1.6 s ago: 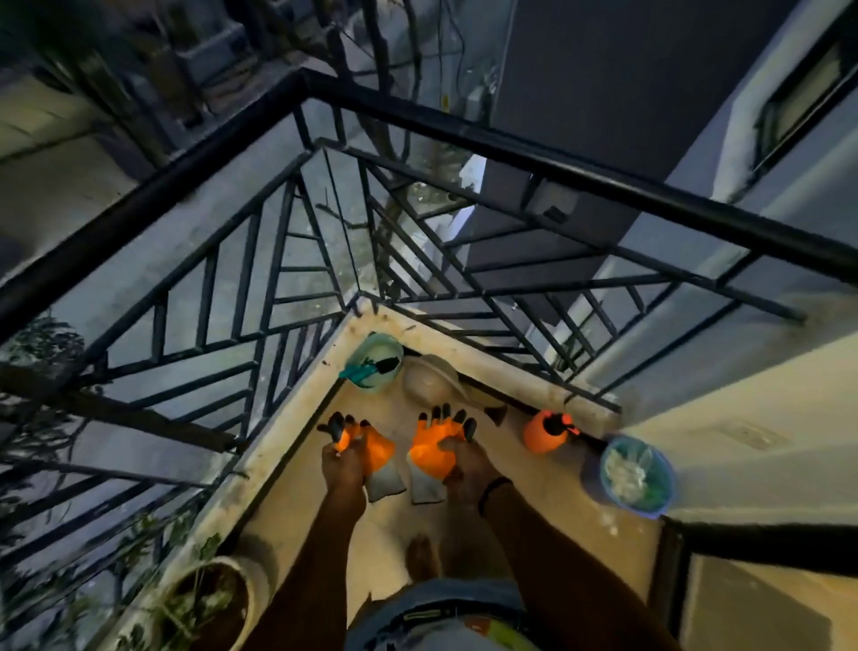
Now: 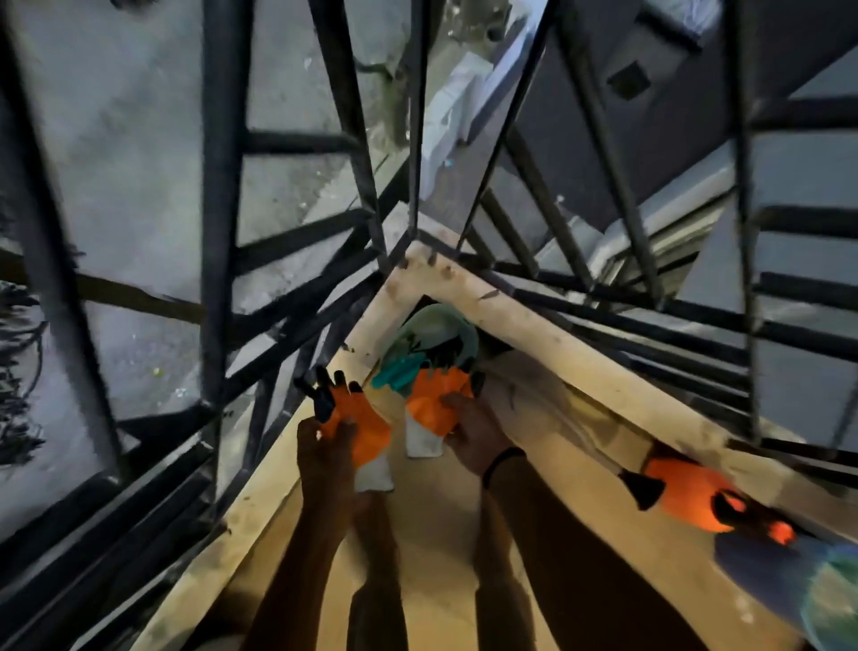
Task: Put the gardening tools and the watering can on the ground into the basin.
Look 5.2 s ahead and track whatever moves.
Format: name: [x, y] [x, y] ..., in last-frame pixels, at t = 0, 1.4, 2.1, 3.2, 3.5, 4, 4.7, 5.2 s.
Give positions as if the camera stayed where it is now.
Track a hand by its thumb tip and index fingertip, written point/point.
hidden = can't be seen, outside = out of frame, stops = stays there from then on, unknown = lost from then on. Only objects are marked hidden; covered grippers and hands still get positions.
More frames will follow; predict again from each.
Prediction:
orange and grey gardening glove: [357, 430] [421, 358] [430, 364] stops
orange and grey gardening glove: [434, 404] [433, 359] stops
left hand: [406, 422]/[394, 414] [387, 384]/[390, 371] [378, 493]/[356, 468] outside unknown
right hand: [438, 406]/[442, 388] [444, 330]/[447, 335] [424, 441]/[419, 440] outside unknown

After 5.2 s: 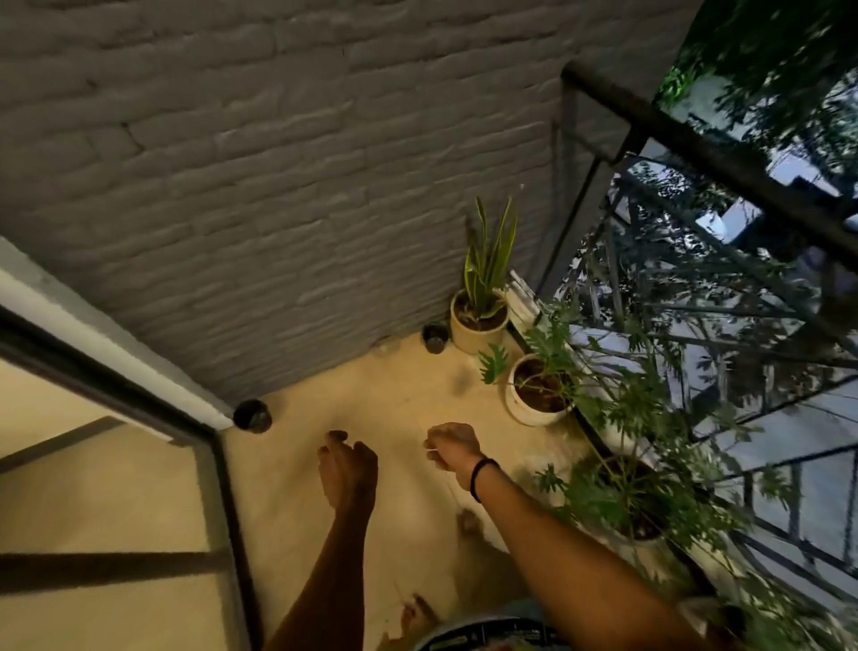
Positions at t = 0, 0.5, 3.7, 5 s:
small black plastic pot: [434, 337] [434, 337] [424, 330] outside
left hand: [357, 448]/[342, 438] [342, 360]/[328, 356] [414, 298]/[423, 300] outside
right hand: [427, 441]/[426, 445] [408, 350]/[405, 347] [412, 339]/[415, 348] outside

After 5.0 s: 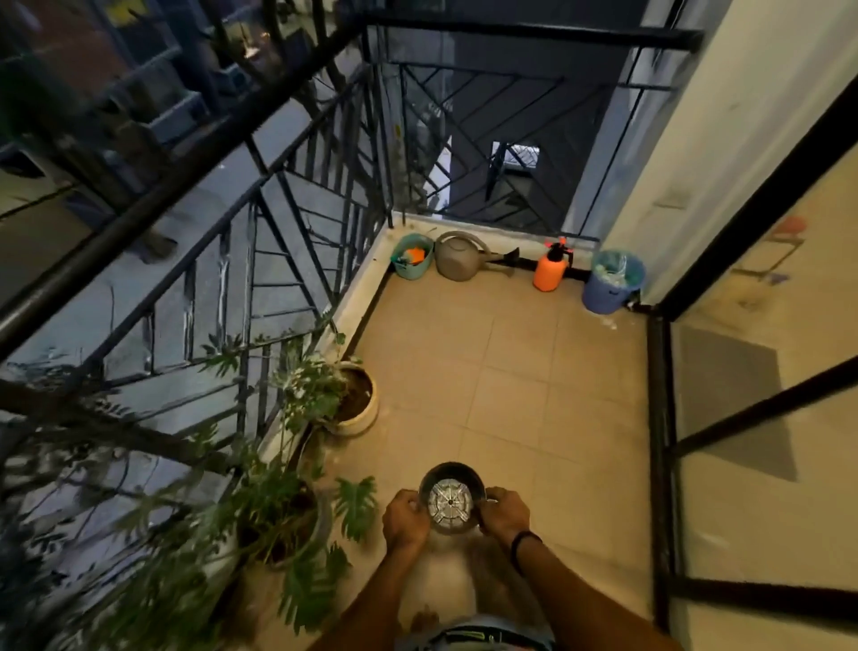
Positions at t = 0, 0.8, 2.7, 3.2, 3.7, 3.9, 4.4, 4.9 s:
small black plastic pot: [452, 498] [434, 294] [394, 286] stops
left hand: [412, 509]/[419, 506] [414, 296]/[415, 307] [398, 286]/[391, 290] [407, 238]/[400, 247] [496, 348]/[496, 348] [520, 399]/[516, 396] [592, 606]/[580, 602] outside
right hand: [476, 502]/[479, 509] [451, 287]/[451, 292] [414, 269]/[418, 274] unknown

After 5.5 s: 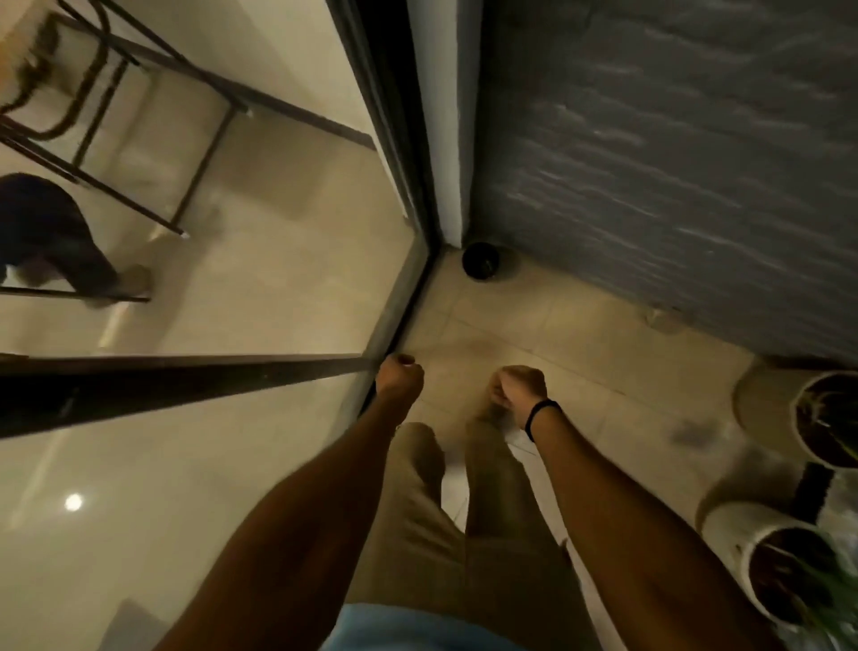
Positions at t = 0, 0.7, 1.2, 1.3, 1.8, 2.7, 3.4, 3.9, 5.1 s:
small black plastic pot: [481, 260] [478, 262] [489, 312] [494, 326] [550, 422] outside outside outside outside
left hand: [417, 367]/[414, 362] [449, 358]/[438, 345] [477, 302]/[475, 293] [483, 311]/[481, 301] [544, 441]/[542, 422] outside outside outside outside
right hand: [500, 376]/[491, 376] [483, 274]/[492, 271] [504, 315]/[505, 320] [509, 340]/[509, 342] [577, 489]/[572, 479] outside outside outside unknown

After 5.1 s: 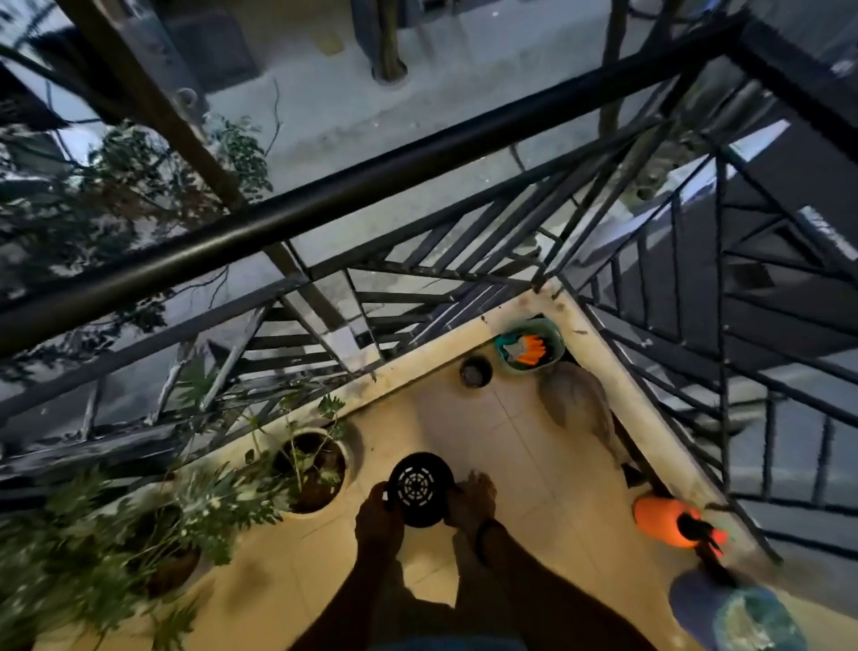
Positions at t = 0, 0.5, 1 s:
small black plastic pot: [420, 489] [441, 447] [418, 408]

